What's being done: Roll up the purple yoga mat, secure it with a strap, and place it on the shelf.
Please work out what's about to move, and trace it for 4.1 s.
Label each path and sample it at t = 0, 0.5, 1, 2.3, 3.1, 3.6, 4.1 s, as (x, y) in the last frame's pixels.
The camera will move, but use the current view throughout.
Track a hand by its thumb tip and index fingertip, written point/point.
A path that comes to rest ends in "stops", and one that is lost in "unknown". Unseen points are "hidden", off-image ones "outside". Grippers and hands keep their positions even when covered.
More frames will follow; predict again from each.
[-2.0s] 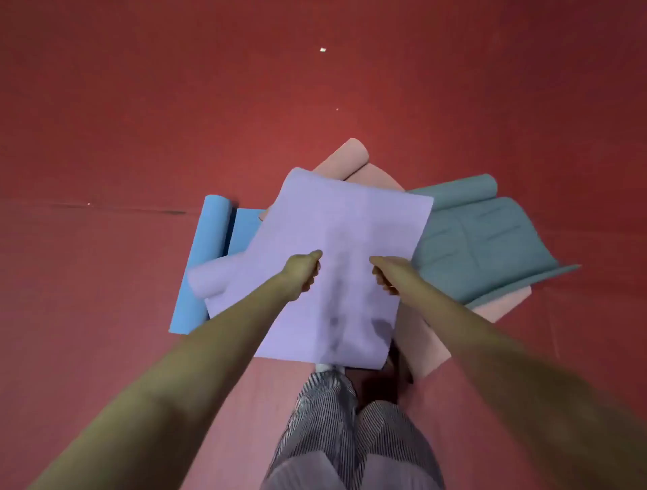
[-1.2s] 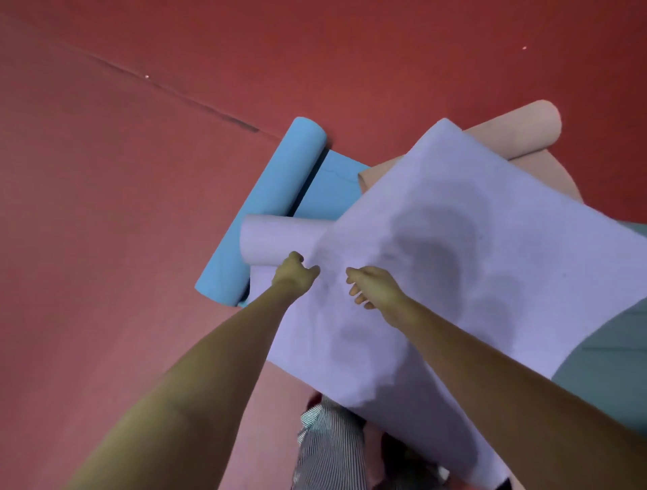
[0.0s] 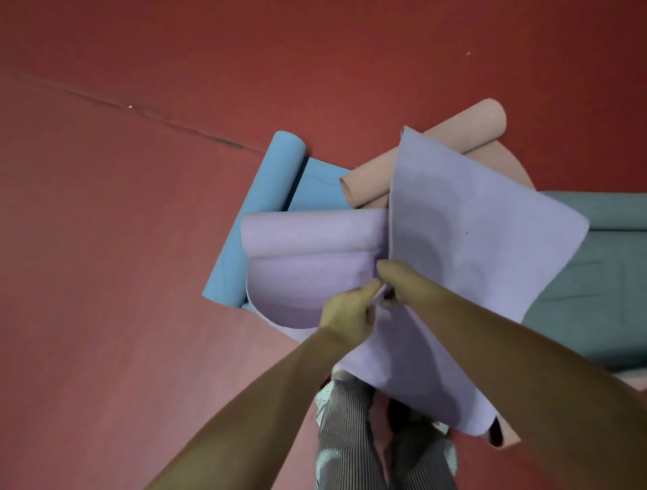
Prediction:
purple yoga mat: (425, 258) (520, 263) (619, 212) outside outside stops
left hand: (370, 308)/(386, 285) (641, 361)/outside unknown
right hand: (375, 273)/(373, 285) outside unknown

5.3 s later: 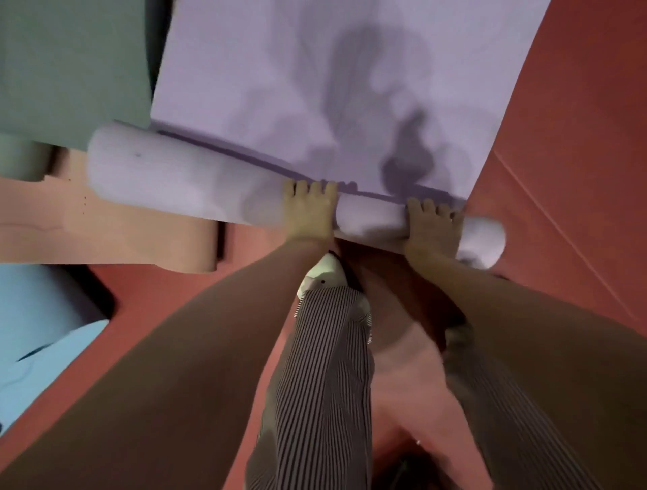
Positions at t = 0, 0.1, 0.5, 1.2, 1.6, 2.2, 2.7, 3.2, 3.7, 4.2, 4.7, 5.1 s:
purple yoga mat: (329, 106) (355, 107) (403, 154) (412, 77) (401, 128) (398, 167) (397, 199) (402, 202) (412, 223) (409, 231) (410, 235) (408, 227)
left hand: (320, 228)/(322, 194) (350, 247)/(351, 216) (424, 308)/(422, 273) (390, 207)/(379, 169) (384, 237)/(377, 236) (394, 292)/(382, 286) (398, 354)/(384, 315) (407, 340)/(394, 320) (409, 359)/(405, 330) (412, 363)/(406, 343) (415, 360)/(404, 342) (406, 340)/(401, 331)
right hand: (413, 229)/(414, 197) (446, 223)/(452, 186) (488, 328)/(482, 294) (417, 214)/(431, 177) (411, 236)/(416, 234) (402, 296)/(406, 288) (418, 350)/(431, 318) (441, 335)/(446, 310) (433, 355)/(439, 330) (433, 361)/(429, 343) (431, 358)/(425, 342) (427, 335)/(424, 326)

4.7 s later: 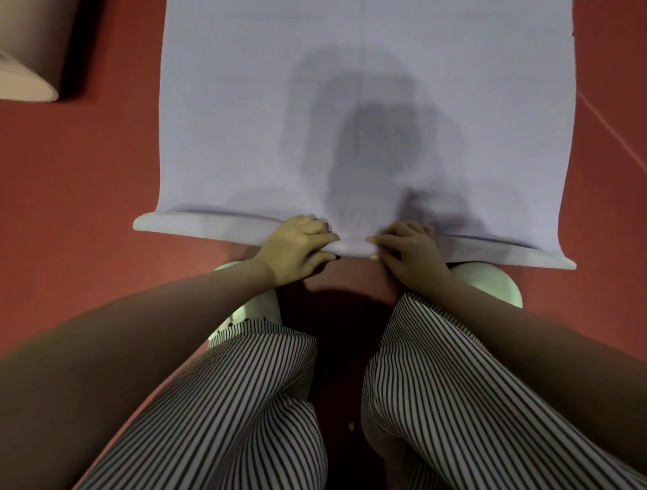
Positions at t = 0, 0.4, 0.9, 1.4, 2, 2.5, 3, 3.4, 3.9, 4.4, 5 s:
left hand: (344, 247)/(336, 237) (338, 229)/(335, 228) (334, 228)/(317, 225) (334, 223)/(318, 227) (353, 245)/(369, 225) (348, 239)/(369, 223) (349, 238)/(366, 223) (345, 253)/(369, 222) (357, 236)/(368, 213) (346, 221)/(359, 208) (278, 220)/(267, 216)
right hand: (372, 252)/(368, 240) (369, 223)/(369, 220) (387, 230)/(413, 234) (390, 218)/(418, 222) (394, 220)/(418, 219) (414, 230)/(453, 235) (436, 234)/(456, 232) (440, 224)/(471, 235) (440, 220)/(469, 211) (439, 213)/(474, 217) (437, 217)/(471, 222)

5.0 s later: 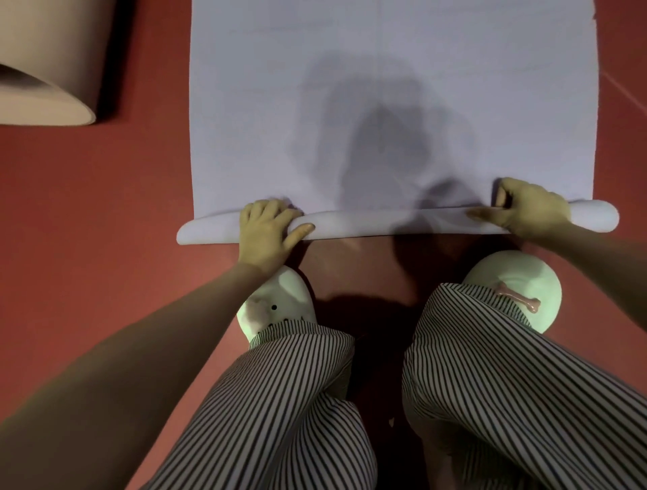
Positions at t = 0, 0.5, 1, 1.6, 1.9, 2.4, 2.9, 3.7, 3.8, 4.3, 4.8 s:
purple yoga mat: (392, 119) (392, 120) (395, 115) (397, 117) (399, 116) (399, 116) (399, 109) (394, 105) (393, 105) (393, 101) (393, 93)
left hand: (309, 221)/(296, 218) (312, 203)/(304, 210) (308, 219)/(292, 226) (289, 229)/(289, 222) (289, 225)/(280, 223) (292, 217)/(281, 220) (304, 240)/(281, 220) (300, 210)/(280, 199) (298, 211)/(281, 205) (305, 208)/(285, 204) (303, 198)/(285, 193)
right hand: (467, 208)/(502, 211) (466, 202)/(501, 211) (468, 206)/(503, 211) (470, 207)/(509, 210) (469, 206)/(503, 210) (469, 207)/(497, 208) (481, 239)/(496, 208) (488, 204)/(498, 195) (487, 204)/(495, 193) (484, 208)/(488, 190) (483, 191)/(498, 186)

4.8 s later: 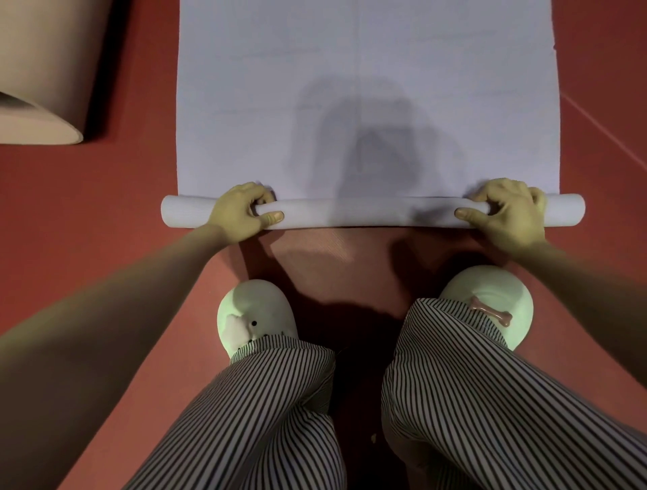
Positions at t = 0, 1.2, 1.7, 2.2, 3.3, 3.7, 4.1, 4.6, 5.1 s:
left hand: (284, 214)/(267, 209) (288, 208)/(282, 190) (301, 200)/(284, 190) (306, 222)/(292, 213) (320, 208)/(323, 189) (325, 221)/(323, 187) (323, 219)/(316, 187) (321, 230)/(327, 208) (322, 229)/(308, 215)
right hand: (455, 208)/(471, 203) (434, 211)/(470, 192) (439, 196)/(469, 190) (442, 221)/(455, 200) (424, 204)/(422, 192) (410, 219)/(421, 188) (408, 210)/(418, 179) (413, 217)/(418, 209) (394, 243)/(406, 208)

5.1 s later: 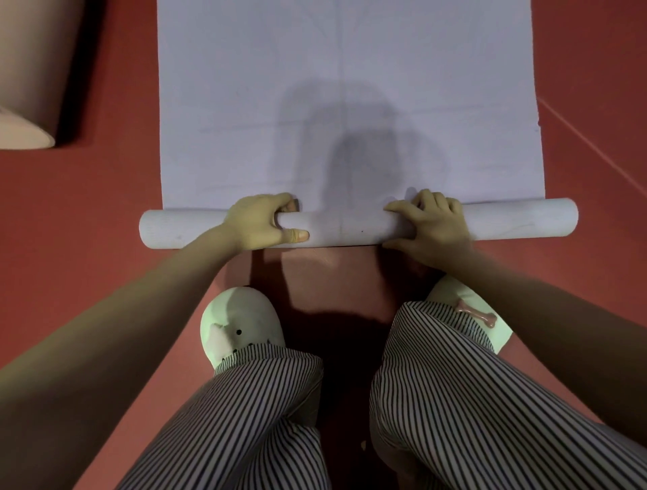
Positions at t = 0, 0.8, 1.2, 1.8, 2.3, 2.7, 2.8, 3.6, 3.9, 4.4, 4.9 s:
purple yoga mat: (350, 125) (351, 119) (351, 114) (352, 127) (352, 127) (351, 119) (351, 118) (352, 128) (350, 128) (349, 115) (349, 105)
left hand: (308, 234)/(293, 220) (320, 226)/(312, 191) (327, 231)/(307, 192) (330, 242)/(326, 208) (332, 233)/(323, 206) (340, 236)/(329, 198) (339, 229)/(333, 192) (336, 242)/(333, 207) (338, 246)/(332, 202) (337, 217)/(338, 175) (337, 229)/(333, 170)
right hand: (380, 247)/(391, 212) (380, 224)/(394, 198) (375, 219)/(389, 183) (380, 241)/(401, 224) (370, 264)/(387, 219) (362, 235)/(379, 202) (362, 226)/(377, 200) (359, 268)/(371, 216) (359, 231)/(363, 190) (356, 217)/(369, 193) (355, 215)/(365, 175)

